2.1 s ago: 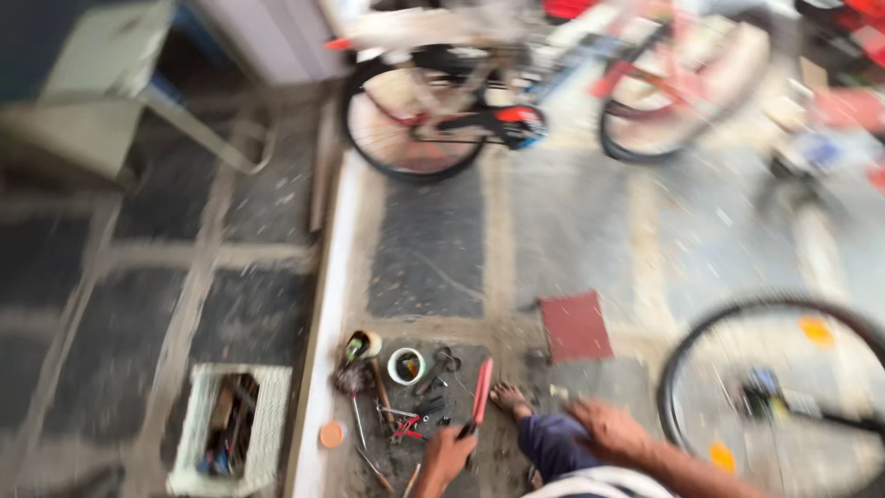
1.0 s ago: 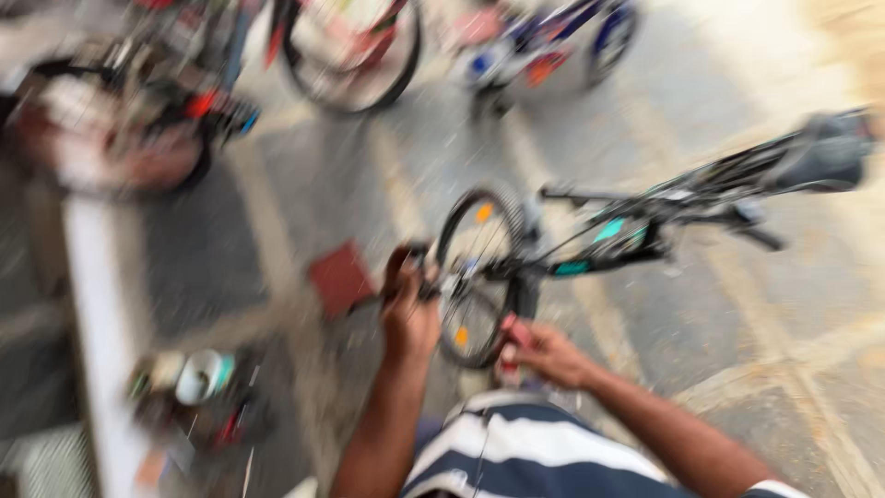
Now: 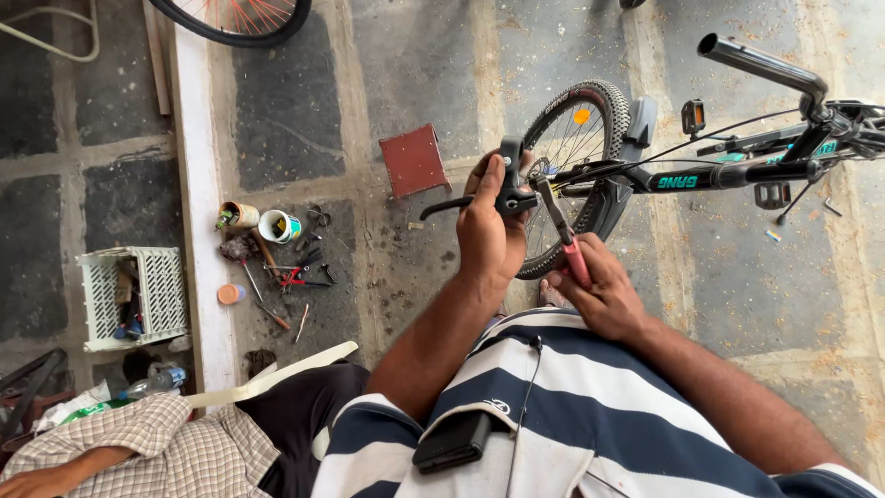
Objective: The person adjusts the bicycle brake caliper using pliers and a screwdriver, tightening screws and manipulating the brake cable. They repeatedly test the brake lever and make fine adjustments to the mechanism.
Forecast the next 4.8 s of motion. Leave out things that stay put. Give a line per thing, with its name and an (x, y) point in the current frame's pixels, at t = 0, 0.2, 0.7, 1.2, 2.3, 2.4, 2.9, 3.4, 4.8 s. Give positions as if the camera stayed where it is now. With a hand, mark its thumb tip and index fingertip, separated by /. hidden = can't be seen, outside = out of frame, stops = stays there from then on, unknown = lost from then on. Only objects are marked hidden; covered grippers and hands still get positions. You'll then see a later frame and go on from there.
red-handled pliers: (567, 238) (587, 231) (590, 254) (599, 247) (599, 276) (592, 270) (581, 258) (606, 255) (578, 267)
black brake lever: (507, 194) (522, 189) (547, 266) (517, 208) (520, 244) (521, 230) (527, 219) (523, 240) (514, 225)
left hand: (491, 169)/(502, 155) (522, 219)/(498, 196) (544, 251)/(549, 236) (533, 245)/(538, 223) (542, 257)/(534, 232) (543, 248)/(539, 224) (549, 234)/(542, 209) (540, 262)/(539, 235) (499, 226)/(519, 218)
right hand: (551, 278)/(558, 265) (572, 277)/(575, 270) (584, 287)/(583, 266) (594, 286)/(580, 261) (599, 316)/(591, 291) (590, 310)/(583, 286) (572, 305)/(582, 299) (596, 287)/(591, 259) (571, 302)/(567, 285)

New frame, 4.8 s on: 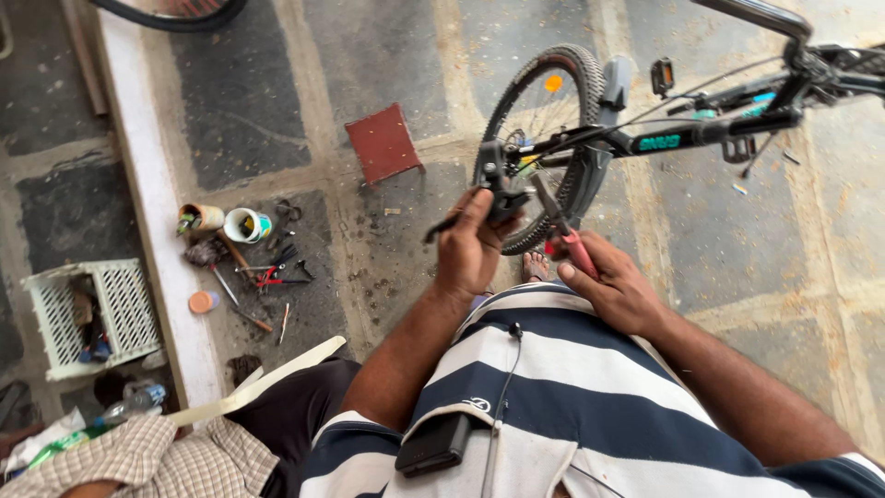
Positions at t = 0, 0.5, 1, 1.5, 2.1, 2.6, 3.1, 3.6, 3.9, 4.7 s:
red-handled pliers: (564, 231) (524, 296) (471, 381) (515, 441) stops
black brake lever: (495, 194) (497, 83) (483, 152) (451, 226) (487, 198) (495, 196) (493, 191) (500, 193) stops
brake cable: (650, 112) (650, 112) (650, 112) (633, 117) (614, 136) (625, 136) (630, 132) (648, 128) (655, 125) (653, 120)
left hand: (480, 196)/(499, 186) (482, 75)/(497, 69) (472, 152)/(482, 146) (439, 227)/(443, 212) (479, 195)/(477, 174) (478, 187)/(490, 172) (472, 187)/(485, 165) (495, 195)/(488, 168) (506, 208)/(486, 169) (494, 202)/(488, 195)
right hand: (562, 267)/(555, 250) (460, 364)/(424, 373) (481, 321)/(456, 310) (544, 154)/(531, 141) (566, 204)/(553, 193) (564, 213)/(560, 201) (557, 198)/(561, 195) (563, 200)/(564, 188) (566, 203)/(566, 190) (558, 197)/(562, 190)

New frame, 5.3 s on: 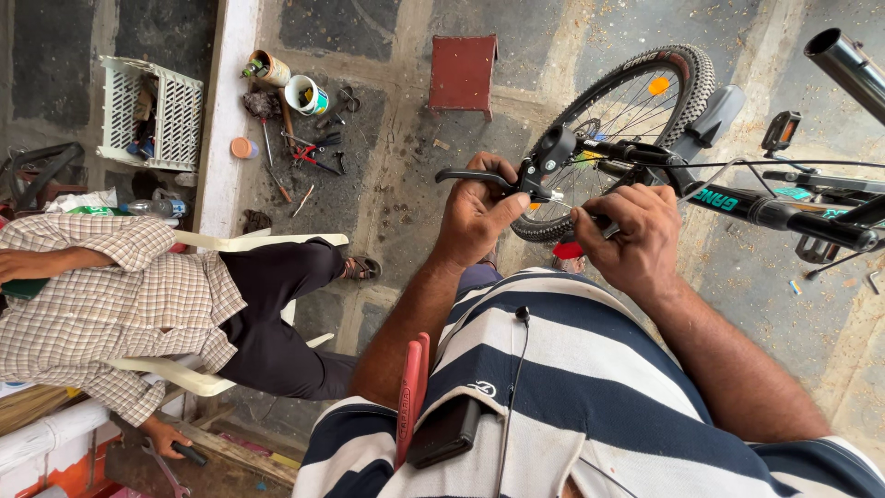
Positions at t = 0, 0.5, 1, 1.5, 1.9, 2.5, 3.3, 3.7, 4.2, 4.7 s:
black brake lever: (531, 177) (519, 179) (511, 179) (519, 181) (515, 190) (518, 200) (518, 207) (524, 209) (508, 202) (507, 203)
brake cable: (708, 180) (702, 177) (678, 168) (676, 171) (675, 176) (648, 171) (645, 174) (635, 170) (645, 184) (648, 186)
left hand: (521, 201)/(510, 177) (520, 196)/(500, 175) (511, 193)/(491, 172) (516, 201)/(498, 178) (455, 167)/(521, 103) (463, 159)/(538, 139) (452, 183)/(536, 161) (465, 200)/(549, 164) (434, 151)/(507, 160) (427, 146)/(492, 164)
right hand: (576, 210)/(589, 218) (567, 206)/(579, 209) (553, 218)/(558, 199) (555, 209)/(558, 192) (549, 221)/(555, 207) (529, 228)/(543, 214) (540, 228)/(547, 221) (542, 231)/(549, 221) (529, 242)/(534, 209) (554, 228)/(545, 212)

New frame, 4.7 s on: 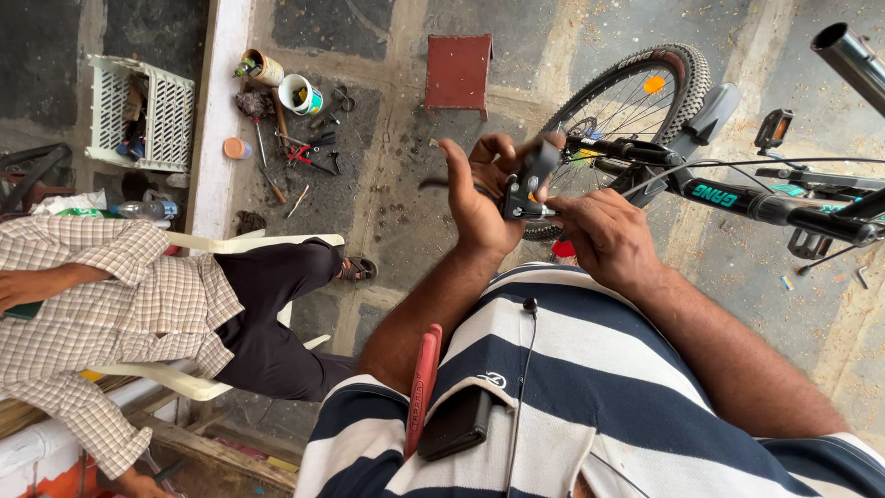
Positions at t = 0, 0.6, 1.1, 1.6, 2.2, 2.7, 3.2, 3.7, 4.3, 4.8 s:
black brake lever: (517, 194) (521, 180) (538, 164) (530, 159) (535, 156) (545, 149) (541, 149) stops
brake cable: (657, 176) (666, 166) (690, 170) (692, 163) (702, 165) (707, 158) (704, 159) (707, 167) stops
left hand: (437, 138)/(502, 155) (445, 141)/(505, 136) (529, 192)/(523, 135) (527, 177)/(511, 147) (531, 172)/(517, 142) (543, 170)/(533, 132) (541, 179)/(529, 137) (533, 170)/(524, 142) (528, 169)/(518, 142) (536, 181)/(527, 147)
right hand: (562, 219)/(554, 203) (568, 206)/(566, 196) (579, 202)/(570, 203) (576, 209)/(578, 202) (598, 189)/(579, 182) (592, 190)/(585, 193) (600, 187)/(590, 180) (592, 199)/(580, 190) (585, 191)/(575, 180) (588, 190)/(579, 183)

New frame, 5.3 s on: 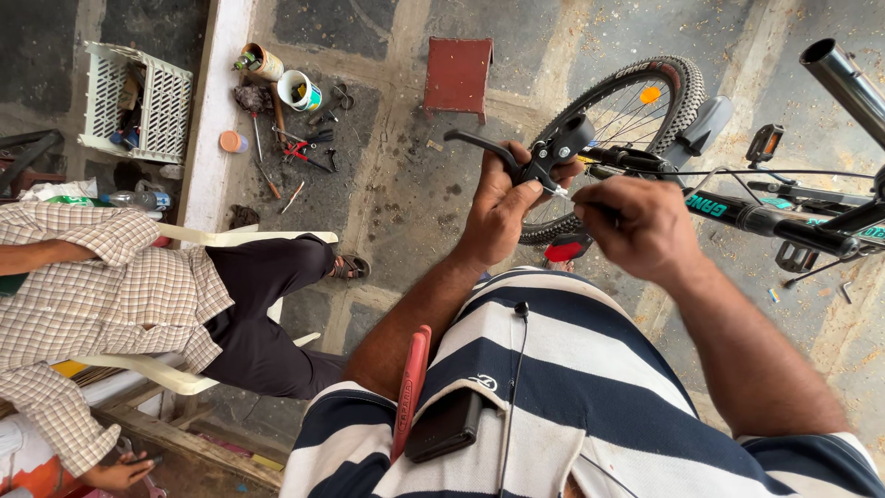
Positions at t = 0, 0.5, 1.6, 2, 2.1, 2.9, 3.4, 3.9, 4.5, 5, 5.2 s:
black brake lever: (541, 162) (530, 161) (526, 160) (527, 160) (527, 160) (524, 163) (544, 167) (608, 187) (698, 187) (738, 215) (734, 218)
brake cable: (700, 184) (692, 181) (667, 175) (664, 174) (664, 175) (675, 184) (715, 171) (674, 167) (634, 163) (689, 167) (689, 170)
left hand: (533, 183)/(529, 157) (523, 179)/(516, 157) (521, 177)/(512, 154) (522, 178)/(514, 155) (522, 178)/(514, 155) (518, 184)/(509, 160) (529, 188)/(539, 152) (595, 189)/(599, 161) (655, 203)/(663, 182) (682, 217)/(697, 213) (680, 215)/(698, 211)
right hand: (579, 200)/(580, 207) (576, 206)/(569, 202) (538, 209)/(552, 187) (543, 204)/(549, 184) (541, 205)/(549, 184) (574, 211)/(563, 205) (583, 188)/(601, 147) (606, 215)/(612, 145) (693, 198)/(740, 169) (701, 237)/(779, 198) (681, 262)/(787, 195)

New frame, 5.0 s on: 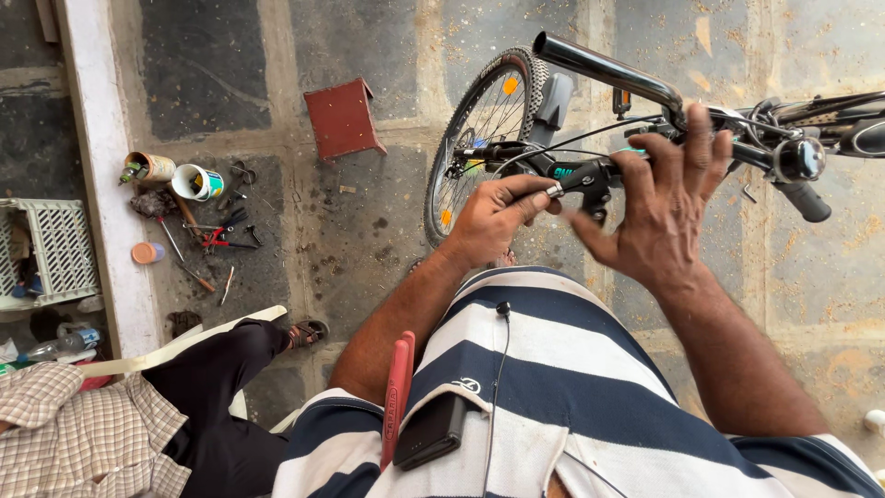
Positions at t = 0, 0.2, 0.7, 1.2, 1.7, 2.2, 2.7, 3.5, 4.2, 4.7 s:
black brake lever: (589, 181) (587, 185) (564, 196) (555, 201) (556, 212) (551, 221) (560, 224) (565, 232) (564, 238) (568, 241)
brake cable: (532, 152) (533, 155) (539, 161) (537, 163) (531, 162) (517, 164) stops
left hand: (544, 199)/(558, 190) (542, 198)/(557, 189) (518, 202)/(533, 197) (506, 206)/(522, 203) (504, 209)/(526, 202) (512, 219)/(522, 229) (519, 223)/(520, 224) (525, 233)/(524, 229) (522, 229)/(524, 247) (518, 234)/(531, 233)
right hand: (568, 211)/(613, 156) (561, 239)/(618, 151) (529, 242)/(595, 168) (534, 242)/(609, 181) (520, 257)/(574, 188) (513, 269)/(544, 217) (526, 270)/(549, 225) (523, 278)/(555, 236) (522, 286)/(552, 242) (523, 292)/(559, 247)

